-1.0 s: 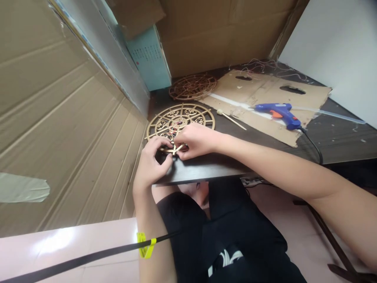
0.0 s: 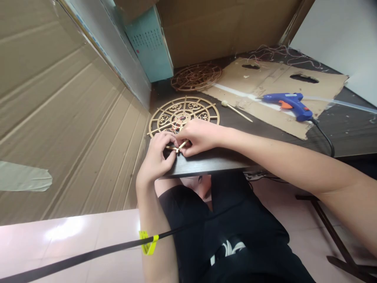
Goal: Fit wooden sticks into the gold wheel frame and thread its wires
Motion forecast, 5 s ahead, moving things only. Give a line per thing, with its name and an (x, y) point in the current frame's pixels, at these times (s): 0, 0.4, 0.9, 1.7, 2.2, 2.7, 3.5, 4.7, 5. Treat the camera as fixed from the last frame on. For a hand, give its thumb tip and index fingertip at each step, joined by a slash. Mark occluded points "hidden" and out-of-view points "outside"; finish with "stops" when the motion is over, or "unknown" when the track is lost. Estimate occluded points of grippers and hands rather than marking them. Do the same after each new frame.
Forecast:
short wooden stick: (183, 145) (183, 145) (182, 146) (183, 145) (183, 144) (184, 138) stops

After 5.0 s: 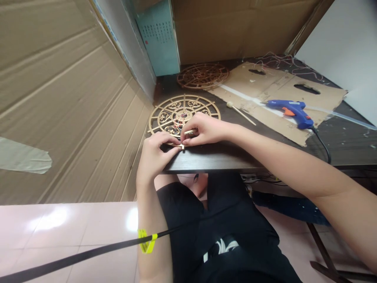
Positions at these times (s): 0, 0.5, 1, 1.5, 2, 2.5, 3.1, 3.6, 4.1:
short wooden stick: (189, 133) (189, 134) (187, 136) (186, 137) (189, 135) (188, 138) (182, 143) (181, 143) (184, 135)

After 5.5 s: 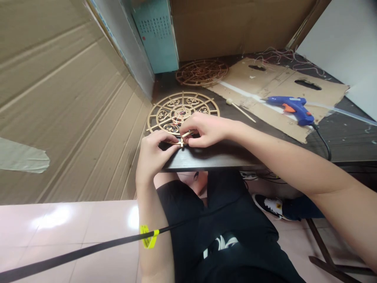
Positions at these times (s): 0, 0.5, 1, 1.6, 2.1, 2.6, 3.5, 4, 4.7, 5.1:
gold wheel frame: (183, 114) (183, 114) (183, 113) (183, 114) (186, 114) (186, 114) (189, 110) (189, 109) (190, 107) (195, 105)
short wooden stick: (186, 134) (187, 136) (186, 136) (186, 136) (189, 136) (188, 137) (191, 136) (175, 136) (176, 138) hidden
left hand: (179, 144)/(180, 143) (178, 144)/(175, 144) (179, 144)/(168, 144) (179, 144)/(163, 143) (161, 130)/(156, 129) (137, 124)/(150, 131) (167, 124)/(160, 120) (167, 127)/(154, 121) (168, 129)/(155, 121) (171, 129)/(159, 121)
right hand: (190, 141)/(195, 140) (185, 146)/(193, 145) (182, 147)/(194, 142) (186, 148)/(193, 141) (192, 142)/(198, 140) (193, 143)/(199, 140) (189, 147)/(202, 139) (175, 137)/(163, 129) (170, 147)/(161, 129) (171, 144)/(158, 125)

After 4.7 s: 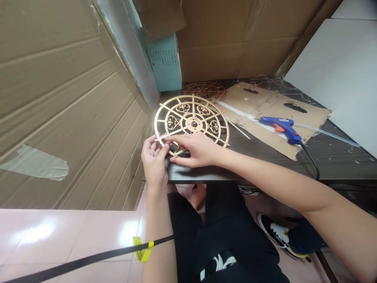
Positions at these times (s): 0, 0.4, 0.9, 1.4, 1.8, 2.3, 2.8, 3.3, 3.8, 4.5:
gold wheel frame: (193, 124) (196, 123) (197, 124) (198, 124) (197, 124) (198, 127) (198, 127) (201, 128) (201, 130) (201, 131)
short wooden stick: (178, 152) hidden hidden hidden hidden hidden hidden (183, 153) (184, 155) (194, 139)
left hand: (172, 143)/(161, 136) (175, 143)/(164, 136) (175, 142)/(165, 135) (176, 142)/(166, 135) (176, 142)/(167, 135) (178, 143)/(168, 136) (178, 144)/(168, 137) (181, 145)/(170, 139) (183, 147)/(171, 138) (175, 141)/(171, 135)
right hand: (173, 159)/(165, 143) (174, 157)/(163, 139) (174, 157)/(164, 140) (174, 154)/(164, 137) (175, 155)/(164, 138) (176, 154)/(166, 138) (177, 154)/(166, 138) (179, 155)/(167, 143) (179, 155)/(176, 150) (177, 137)/(182, 137)

